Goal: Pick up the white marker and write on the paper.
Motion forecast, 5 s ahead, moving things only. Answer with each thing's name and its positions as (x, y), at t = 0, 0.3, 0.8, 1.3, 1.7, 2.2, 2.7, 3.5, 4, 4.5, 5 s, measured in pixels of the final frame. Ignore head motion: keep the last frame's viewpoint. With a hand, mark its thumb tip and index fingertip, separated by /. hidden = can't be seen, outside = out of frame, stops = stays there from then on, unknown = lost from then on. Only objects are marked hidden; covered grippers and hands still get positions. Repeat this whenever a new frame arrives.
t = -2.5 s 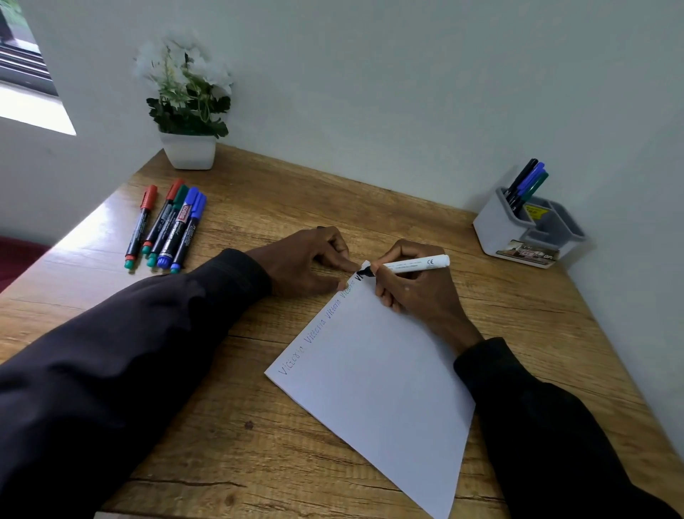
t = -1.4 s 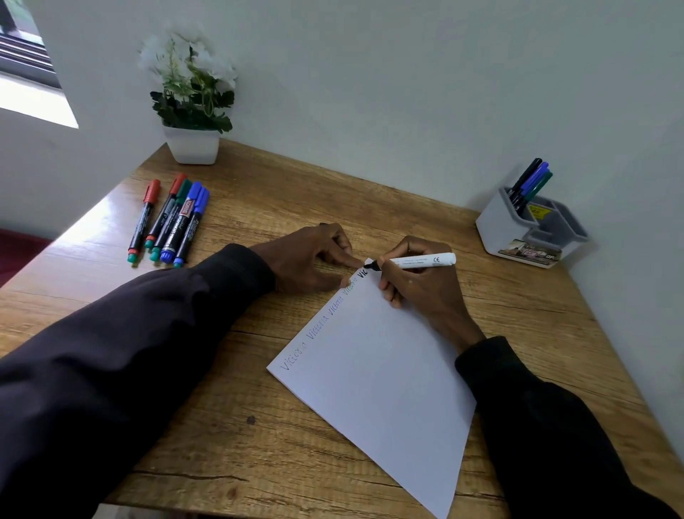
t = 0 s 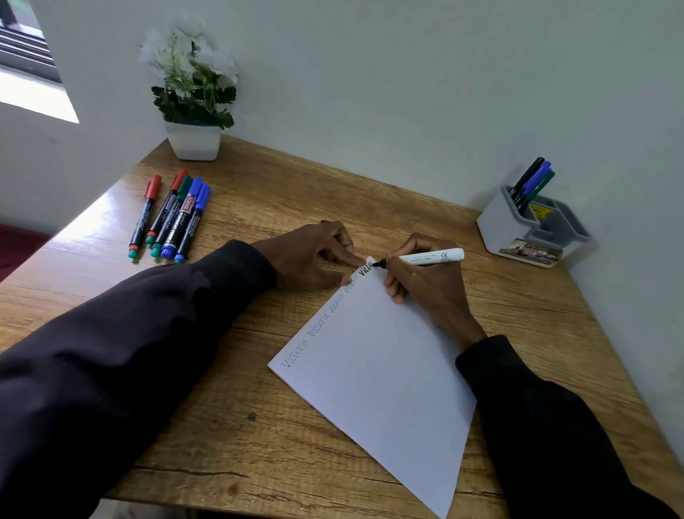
white marker: (420, 258) (419, 256) (419, 255) (422, 256) (448, 243) (435, 235) (407, 240) (405, 241) (404, 244) (402, 250) (406, 242)
black marker cap: hidden hidden hidden hidden hidden (334, 227) (336, 223) (350, 225) (356, 233) (357, 238) (364, 226)
left hand: (349, 278)/(368, 262) (350, 279)/(366, 261) (349, 280)/(367, 262) (351, 279)/(366, 262) (349, 278)/(365, 261) (329, 229)/(333, 212) (331, 225)/(338, 212) (344, 233)/(346, 211) (347, 239)/(348, 219) (345, 244)/(351, 224) (354, 226)/(364, 224)
right hand: (392, 260)/(395, 268) (390, 251)/(394, 264) (390, 251)/(395, 264) (393, 259)/(397, 266) (414, 238)/(413, 238) (433, 228)/(409, 224) (400, 243)/(404, 231) (400, 242)/(401, 228) (396, 246)/(396, 232) (391, 248)/(392, 240) (397, 238)/(395, 236)

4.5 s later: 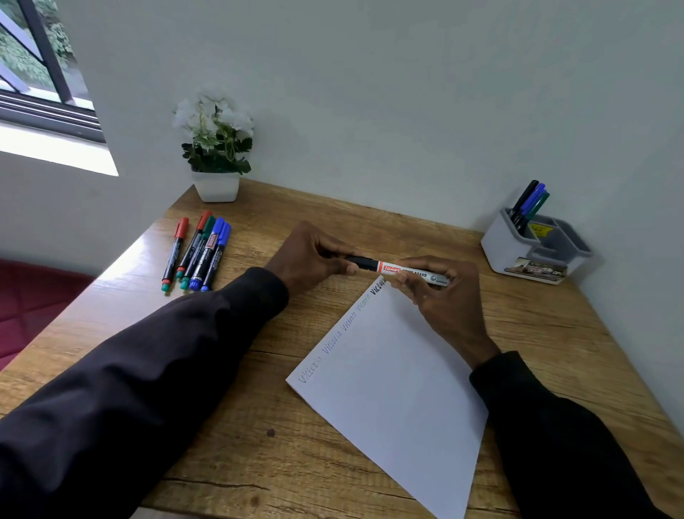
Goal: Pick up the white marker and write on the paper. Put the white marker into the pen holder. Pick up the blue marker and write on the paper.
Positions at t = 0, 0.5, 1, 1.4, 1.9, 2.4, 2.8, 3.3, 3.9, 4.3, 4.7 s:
white marker: (406, 273) (409, 265) (445, 248) (576, 209) (537, 222) (528, 225) (521, 226) stops
black marker cap: (363, 263) (368, 252) (440, 208) (616, 180) (549, 204) (537, 207) (528, 209) stops
thin blue marker with black barrel: (216, 258) (216, 258) (216, 258) (216, 258) (216, 258) (216, 258) (216, 258) (216, 258) (216, 258) (220, 262) (273, 270)
slim blue marker cap: (224, 235) (224, 235) (224, 235) (224, 235) (224, 235) (224, 235) (224, 235) (224, 235) (224, 235) (228, 231) (274, 244)
left hand: (353, 270)/(357, 251) (359, 253)/(368, 250) (401, 234)/(403, 221) (410, 235)/(410, 226) (390, 242)/(394, 234) (370, 237)/(375, 230) (326, 244)/(333, 236) (260, 256)/(265, 242) (173, 257)/(179, 241) (183, 261)/(190, 246) (206, 264)/(215, 248)
right hand: (395, 272)/(395, 264) (400, 262)/(398, 260) (438, 248)/(451, 212) (572, 205)/(628, 166) (523, 228)/(554, 192) (536, 212)/(546, 197) (396, 243)/(394, 240) (337, 265)/(335, 259) (232, 263)/(224, 256) (220, 258)/(217, 257) (276, 277)/(277, 273)

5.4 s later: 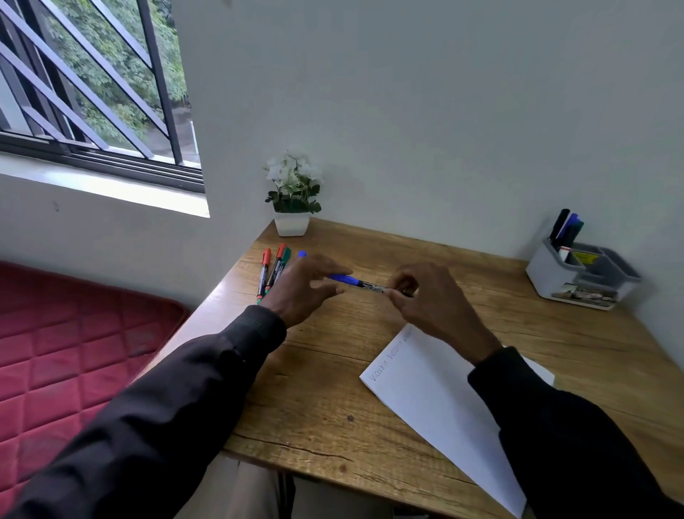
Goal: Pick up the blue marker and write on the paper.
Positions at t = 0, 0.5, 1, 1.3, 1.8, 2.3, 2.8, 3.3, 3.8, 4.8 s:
thin blue marker with black barrel: (371, 287) (444, 290) (473, 302) (460, 334) (463, 327) (442, 356) stops
slim blue marker cap: (344, 279) (407, 288) (388, 293) (392, 297) (383, 290) stops
left hand: (343, 286)/(351, 269) (397, 291)/(403, 282) (381, 293)/(384, 286) (385, 291)/(385, 280) (379, 334)/(392, 320) (378, 351)/(391, 334) stops
right hand: (386, 293)/(387, 293) (427, 277)/(409, 291) (454, 289)/(430, 292) (440, 328)/(421, 324) (435, 323)/(423, 317) (402, 355)/(398, 361) (394, 361)/(394, 365) (393, 364)/(395, 367) (397, 356)/(399, 365) (398, 355)/(402, 364)

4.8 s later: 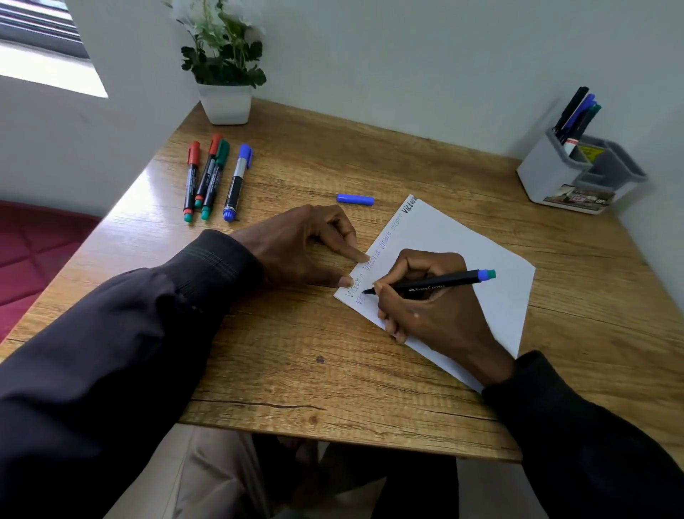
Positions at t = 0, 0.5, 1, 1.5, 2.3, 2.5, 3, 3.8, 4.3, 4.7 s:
thin blue marker with black barrel: (430, 282) (431, 280) (440, 276) (434, 277) (438, 273) (441, 270) (469, 248) (451, 212) (447, 213) (452, 217)
slim blue marker cap: (355, 199) (355, 199) (355, 199) (355, 199) (355, 199) (355, 199) (355, 199) (376, 190) (386, 200) (407, 207)
left hand: (349, 281)/(369, 257) (350, 280)/(370, 257) (349, 280)/(371, 256) (351, 282)/(367, 254) (348, 281)/(368, 258) (347, 281)/(368, 258) (352, 264)/(370, 246) (363, 190)/(369, 176) (372, 198)/(380, 185) (396, 201)/(403, 197)
right hand: (376, 282)/(382, 293) (376, 279)/(381, 289) (383, 274)/(389, 286) (381, 278)/(386, 288) (384, 272)/(390, 285) (385, 273)/(394, 286) (426, 236)/(414, 235) (454, 209)/(450, 203) (446, 212)/(443, 203) (443, 212)/(438, 203)

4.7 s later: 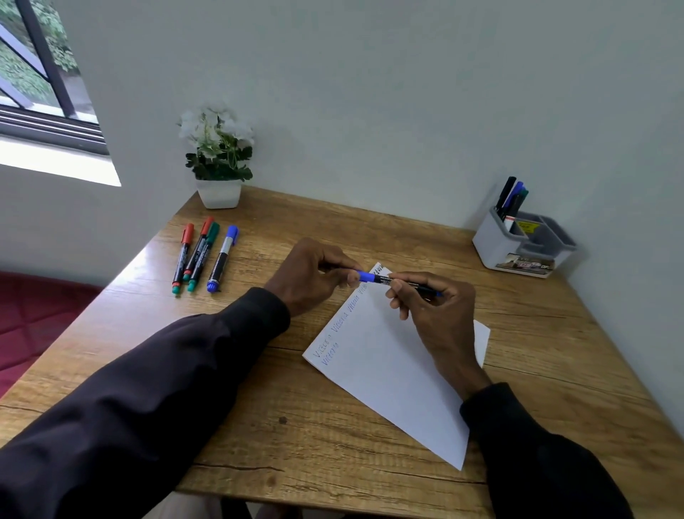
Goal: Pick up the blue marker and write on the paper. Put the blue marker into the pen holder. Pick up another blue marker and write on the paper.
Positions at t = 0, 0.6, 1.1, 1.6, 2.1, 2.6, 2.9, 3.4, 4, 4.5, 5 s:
thin blue marker with black barrel: (406, 285) (458, 254) (554, 200) (520, 224) (516, 219) stops
slim blue marker cap: (367, 277) (470, 221) (577, 173) (526, 208) (522, 202) stops
thick blue marker with black and white barrel: (222, 260) (222, 260) (222, 260) (222, 260) (222, 260) (222, 260) (223, 260) (285, 268) (379, 266) (422, 273) (398, 315)
wide blue marker cap: (232, 232) (232, 232) (232, 232) (232, 232) (232, 232) (232, 232) (232, 234) (253, 259) (328, 265) (319, 282) (319, 287)
left hand: (356, 272)/(363, 268) (414, 236)/(413, 231) (427, 225)/(427, 227) (399, 233)/(398, 236) (328, 237)/(329, 235) (194, 247)/(195, 238) (185, 256)/(185, 244) (223, 263)/(227, 243) (325, 274)/(337, 262) (315, 291)/(322, 282) (318, 294)/(327, 273)
right hand: (396, 280)/(392, 273) (456, 258)/(486, 195) (552, 193)/(592, 154) (523, 222)/(537, 195) (434, 235)/(429, 229) (278, 263)/(274, 257) (238, 262)/(217, 253) (290, 275)/(283, 269) (360, 243)/(343, 272) (392, 259)/(367, 266) (364, 317)/(362, 322)

